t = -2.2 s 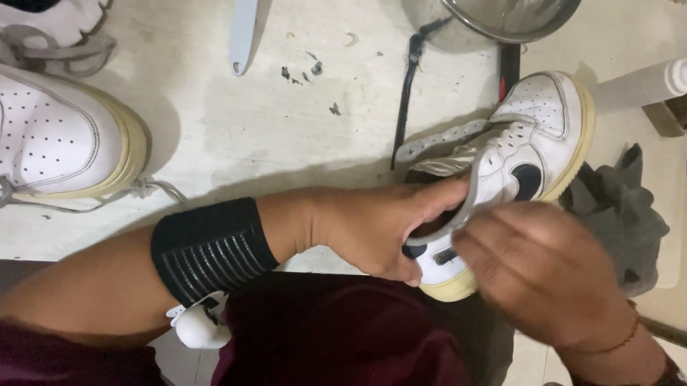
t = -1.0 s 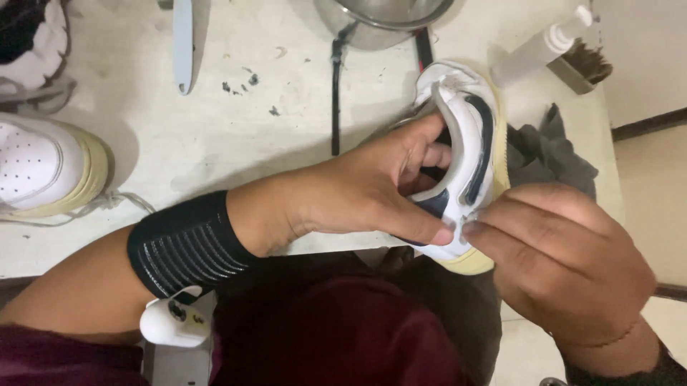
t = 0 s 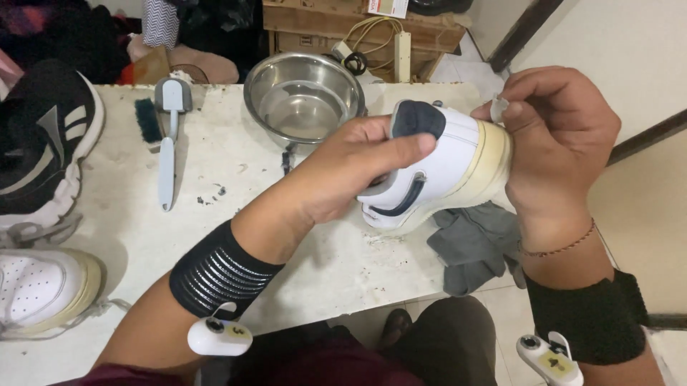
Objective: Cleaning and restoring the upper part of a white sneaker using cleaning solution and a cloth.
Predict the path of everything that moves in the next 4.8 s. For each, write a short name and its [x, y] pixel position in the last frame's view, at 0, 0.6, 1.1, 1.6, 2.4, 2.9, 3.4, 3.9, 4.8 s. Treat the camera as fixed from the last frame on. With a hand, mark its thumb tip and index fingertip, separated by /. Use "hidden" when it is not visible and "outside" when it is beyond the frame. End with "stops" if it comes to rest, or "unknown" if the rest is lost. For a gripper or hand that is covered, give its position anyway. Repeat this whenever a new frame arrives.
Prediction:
white sneaker with dark swoosh, unlaced: [435, 169] [416, 146] [417, 139] [405, 135] [402, 125] [398, 128] [407, 129] [395, 123] [430, 211]
small whitish cleaning wad: [499, 109] [437, 146] [421, 166] [425, 133] [416, 150] [425, 118] [432, 115] [385, 166] [484, 249]
left hand: [427, 137]/[427, 147] [422, 113]/[385, 157] [404, 97]/[426, 124] [396, 89]/[413, 118] [391, 80]/[401, 110] [395, 86]/[380, 120] [395, 83]/[418, 106] [373, 70]/[427, 101] [412, 193]/[423, 200]
right hand: [504, 102]/[509, 100] [473, 120]/[447, 146] [440, 154]/[431, 164] [444, 129]/[427, 144] [441, 143]/[421, 145] [461, 106]/[431, 119] [432, 95]/[427, 125] [399, 170]/[389, 175] [494, 243]/[494, 243]

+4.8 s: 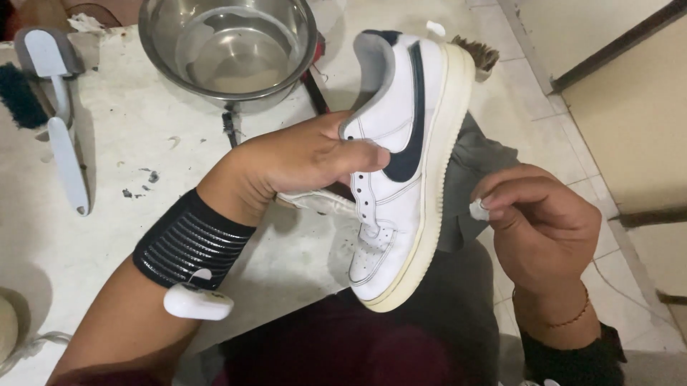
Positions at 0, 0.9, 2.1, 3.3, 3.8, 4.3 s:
white sneaker with dark swoosh, unlaced: [408, 172] [339, 224] [336, 227] [328, 232] [358, 243] [381, 196]
small whitish cleaning wad: [479, 209] [340, 231] hidden hidden [450, 241] [606, 188]
left hand: [382, 153]/[398, 155] [329, 227]/[359, 216] [330, 226]/[315, 228] [323, 232]/[306, 229] [336, 314]/[383, 290] [345, 259]/[390, 194]
right hand: [491, 201]/[490, 200] [374, 224]/[366, 229] [352, 272]/[343, 284] [348, 287]/[338, 292] [458, 237]/[466, 235] [614, 173]/[611, 183]

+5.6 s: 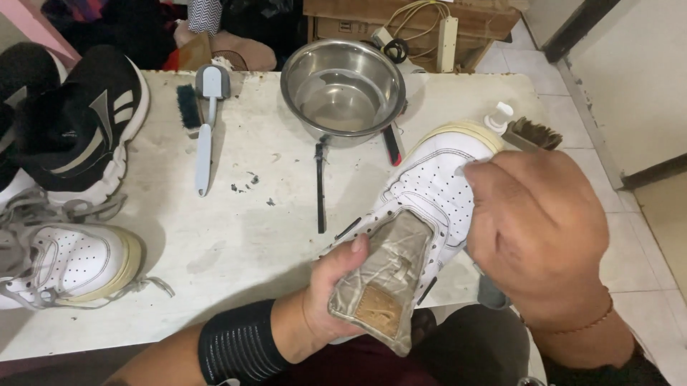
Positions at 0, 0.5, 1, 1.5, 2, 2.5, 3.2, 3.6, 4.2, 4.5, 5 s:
white sneaker with dark swoosh, unlaced: [413, 220] [402, 213] [308, 202] [207, 217] [224, 207] [244, 191] [251, 190] [249, 195] [276, 206] [307, 210] [329, 215]
small whitish cleaning wad: hidden hidden [482, 195] [429, 192] stops
small black brush: [320, 188] [320, 188] [320, 188] [320, 188] [355, 186] [404, 184] [346, 161] [352, 201] [400, 196] [361, 193] [350, 207]
left hand: [359, 244]/[415, 247] [375, 240]/[427, 236] [269, 287]/[327, 265] [129, 232]/[211, 167] [186, 177]/[254, 174] [229, 188]/[276, 150] [238, 197]/[283, 161] [236, 216]/[265, 203] [297, 324]/[275, 287] [328, 297]/[302, 292] [341, 291]/[319, 302]
right hand: [485, 167]/[474, 177] [499, 200]/[462, 190] [489, 183]/[491, 188] [430, 193]/[416, 184] [337, 205]/[337, 191] [400, 210]/[391, 189] [374, 180]/[346, 164] [384, 215]/[349, 202] [397, 217]/[402, 199] [386, 217]/[364, 207] [394, 246]/[349, 218]

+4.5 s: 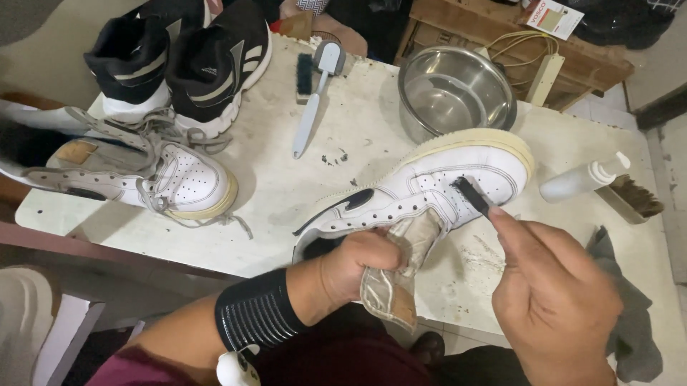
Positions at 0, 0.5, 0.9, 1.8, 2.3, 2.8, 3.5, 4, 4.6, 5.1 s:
white sneaker with dark swoosh, unlaced: [413, 204] [420, 215] [422, 220] [429, 226] stops
small black brush: [481, 204] [456, 211] [482, 224] [543, 252] [503, 244] [437, 229] [429, 239] [451, 248] [417, 238] [426, 230]
left hand: [412, 291]/[386, 278] [412, 291]/[389, 294] [415, 289]/[395, 290] [470, 225]/[476, 226] [451, 226]/[463, 239] [444, 234]/[453, 249] [443, 236]/[442, 263] [447, 238]/[440, 263] [445, 238]/[435, 258] [445, 240]/[436, 258]
right hand: [520, 234]/[502, 218] [509, 263]/[473, 223] [528, 282]/[502, 230] [546, 269]/[542, 253] [523, 247]/[524, 244] [485, 230]/[471, 243] [482, 260]/[464, 252] [512, 298]/[505, 285] [476, 243]/[469, 260] [479, 240]/[465, 244]

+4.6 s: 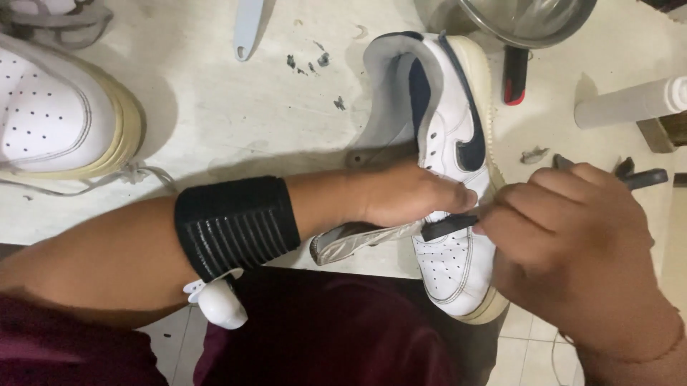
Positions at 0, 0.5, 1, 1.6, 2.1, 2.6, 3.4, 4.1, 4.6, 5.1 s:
small black brush: [464, 222] [487, 216] [485, 218] [482, 220] [467, 226] [474, 220] [471, 231] [497, 216] [492, 220] [622, 164]
left hand: [480, 198]/[459, 222] [479, 199]/[459, 221] [478, 198]/[471, 213] [476, 201]/[445, 217] [477, 202]/[448, 209] [484, 198]/[450, 208] [488, 193]/[482, 219] [489, 194]/[465, 223] [485, 197]/[484, 197] [480, 202]/[478, 201]
right hand: [526, 209]/[518, 237] [535, 208]/[518, 216] unknown

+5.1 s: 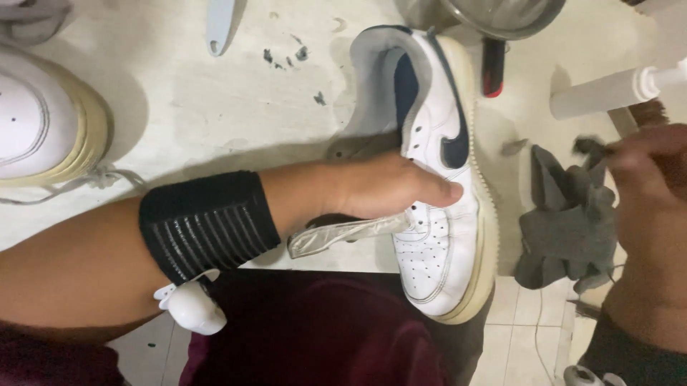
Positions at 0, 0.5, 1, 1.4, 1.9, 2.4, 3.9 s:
small whitish cleaning wad: [515, 146] [515, 146] [510, 149] [464, 201] [462, 204] [433, 209] hidden
small black brush: [597, 149] [547, 111] [543, 120] stops
left hand: [463, 191]/[461, 191] [460, 187]/[446, 197] [460, 189]/[451, 187] [469, 167]/[467, 187] [464, 168]/[457, 183] [464, 170]/[466, 192] [465, 173]/[449, 199]
right hand: [601, 178]/[581, 181] [570, 129]/[580, 118] [525, 156]/[513, 142] [494, 198]/[469, 209] [472, 200]/[467, 215] [483, 228]/[439, 234] [579, 217]/[592, 218]

